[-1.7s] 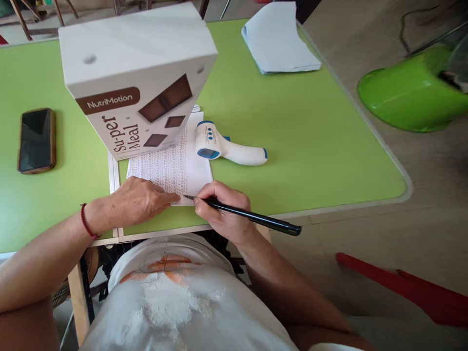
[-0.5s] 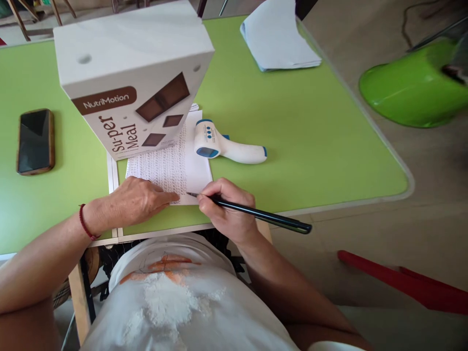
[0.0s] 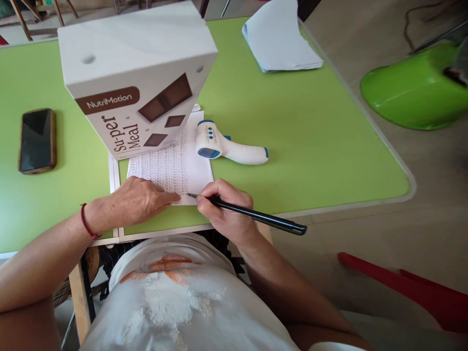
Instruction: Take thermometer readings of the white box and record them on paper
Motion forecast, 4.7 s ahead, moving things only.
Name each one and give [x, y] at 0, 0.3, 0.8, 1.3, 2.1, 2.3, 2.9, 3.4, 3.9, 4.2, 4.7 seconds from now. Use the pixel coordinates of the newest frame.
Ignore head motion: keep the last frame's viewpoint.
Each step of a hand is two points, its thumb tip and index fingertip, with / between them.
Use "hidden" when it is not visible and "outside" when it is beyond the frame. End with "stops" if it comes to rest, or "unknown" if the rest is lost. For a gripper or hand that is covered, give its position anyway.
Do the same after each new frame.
white NutriMotion box: [140, 92] [140, 92] [140, 92] [144, 107] [148, 125] [150, 127] [151, 123] [152, 120] stops
white and blue infrared thermometer: [227, 147] [227, 147] [227, 147] [227, 147] [177, 196] [175, 191] [170, 191] [168, 190] stops
black pen: [247, 213] [250, 213] [259, 219] [191, 175] [199, 179] stops
right hand: [198, 196]/[207, 206] [200, 197]/[208, 205] [205, 195]/[213, 203] [218, 171]/[207, 170] [171, 213]/[167, 216] [164, 209]/[164, 207] [151, 204]/[157, 209] [148, 204]/[152, 205] [144, 204]/[151, 198] stops

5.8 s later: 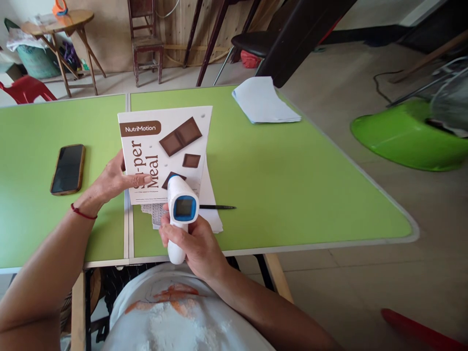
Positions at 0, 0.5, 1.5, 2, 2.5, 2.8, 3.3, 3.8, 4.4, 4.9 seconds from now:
white NutriMotion box: [165, 155] [166, 155] [151, 133] stops
white and blue infrared thermometer: [181, 214] [182, 214] [221, 165] [226, 168] stops
black pen: [206, 207] [206, 207] [206, 207] [209, 204] [246, 242] [252, 246] [244, 244] [244, 246] [246, 246] [252, 247]
left hand: [154, 182]/[148, 159] [154, 181]/[147, 160] [140, 163]/[115, 130] [183, 220]/[185, 194] [181, 224]/[182, 199] [182, 224]/[185, 223] stops
right hand: [161, 227]/[167, 222] [162, 226]/[166, 221] [214, 172]/[216, 159] [223, 205]/[223, 207] [207, 222]/[201, 219] [205, 229]/[210, 234] [202, 227]/[206, 234] [201, 227]/[207, 236] [202, 227]/[207, 237] [206, 227]/[210, 236]

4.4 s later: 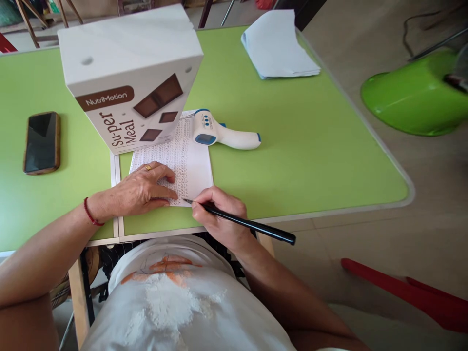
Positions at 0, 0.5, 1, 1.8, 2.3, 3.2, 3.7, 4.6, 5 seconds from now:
white NutriMotion box: [133, 88] [133, 88] [133, 88] [133, 88] [133, 88] [131, 93] [140, 103] [159, 128] [160, 128]
white and blue infrared thermometer: [222, 135] [222, 135] [222, 135] [222, 135] [222, 135] [222, 135] [214, 132] [182, 199] [177, 199]
black pen: [240, 220] [246, 221] [243, 221] [245, 220] [246, 221] [199, 183] stops
left hand: [172, 202]/[176, 201] [172, 201]/[176, 200] [172, 201]/[176, 201] [172, 202]/[177, 200] [171, 201]/[176, 201] [129, 135]/[107, 99] [131, 135]/[119, 125] [145, 159]/[137, 137] [145, 159]/[136, 137]
right hand: [194, 202]/[199, 212] [197, 202]/[202, 210] [197, 203]/[202, 212] [199, 203]/[204, 210] [198, 203]/[205, 212] [220, 181]/[208, 181] [213, 146]/[209, 135] [164, 210]/[167, 211] [163, 208]/[164, 215]

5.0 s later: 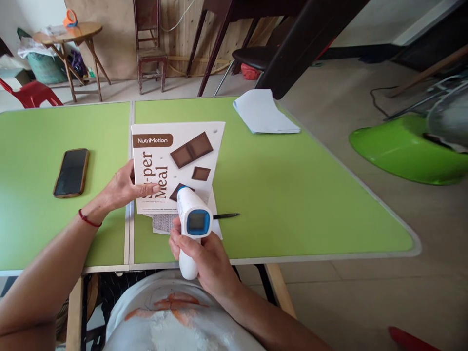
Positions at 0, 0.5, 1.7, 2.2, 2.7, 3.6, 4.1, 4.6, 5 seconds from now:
white NutriMotion box: [176, 168] [177, 168] [171, 155] [161, 144] [165, 142] stops
white and blue infrared thermometer: [192, 228] [192, 228] [207, 218] [222, 180] [229, 184] stops
black pen: [216, 216] [216, 216] [216, 216] [216, 216] [216, 216] [250, 246] [254, 261] stops
left hand: [163, 191]/[154, 172] [163, 192]/[155, 173] [157, 179]/[150, 161] [149, 176]/[136, 148] [153, 182]/[143, 168] [180, 228]/[183, 225] [182, 229]/[187, 231] stops
right hand: [177, 236]/[176, 244] [175, 236]/[175, 242] [190, 237]/[191, 225] [217, 184]/[221, 172] [224, 198]/[218, 196] [203, 230]/[205, 230] [206, 237]/[212, 248] stops

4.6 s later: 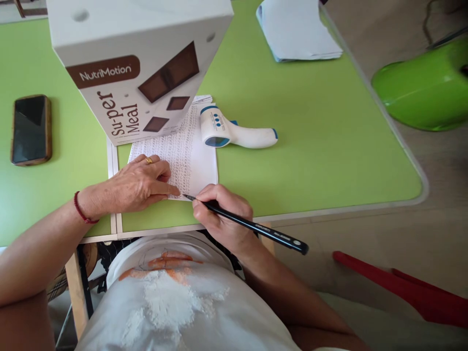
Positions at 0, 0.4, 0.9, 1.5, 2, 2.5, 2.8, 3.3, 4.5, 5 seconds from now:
white NutriMotion box: [142, 66] [142, 66] [142, 66] [142, 66] [142, 66] [142, 66] [142, 66] [142, 66] [142, 66] [109, 34]
white and blue infrared thermometer: [233, 133] [233, 133] [233, 133] [233, 133] [233, 133] [233, 133] [233, 133] [233, 133] [233, 133] [216, 122]
black pen: [246, 221] [248, 221] [250, 220] [252, 220] [257, 220] [256, 220] [257, 223] [259, 233] [215, 155] [201, 173]
right hand: [195, 200]/[201, 211] [195, 201]/[203, 212] [196, 201]/[205, 212] [198, 199]/[206, 211] [198, 200]/[208, 211] [200, 199]/[208, 211] [202, 199]/[209, 211] [216, 194]/[211, 193] [222, 161]/[218, 155] [211, 140]/[209, 124]

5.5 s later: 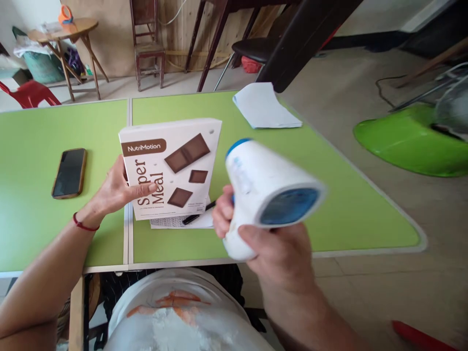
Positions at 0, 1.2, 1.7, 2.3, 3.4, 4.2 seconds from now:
white NutriMotion box: [170, 169] [172, 171] [171, 170] [167, 152] [160, 139] [160, 139]
white and blue infrared thermometer: [260, 195] [195, 198] [196, 199] [208, 187] [220, 177] [220, 177]
black pen: [201, 213] [201, 213] [201, 213] [201, 213] [208, 208] [259, 252]
left hand: [162, 189]/[156, 159] [160, 191]/[156, 159] [155, 200]/[151, 171] [154, 187]/[148, 162] [174, 207]/[172, 205] [180, 225]/[184, 225]
right hand: [231, 213]/[217, 199] [179, 211]/[176, 208] [179, 211]/[175, 206] [194, 215]/[188, 206] [225, 203]/[216, 205] [207, 229]/[211, 229]

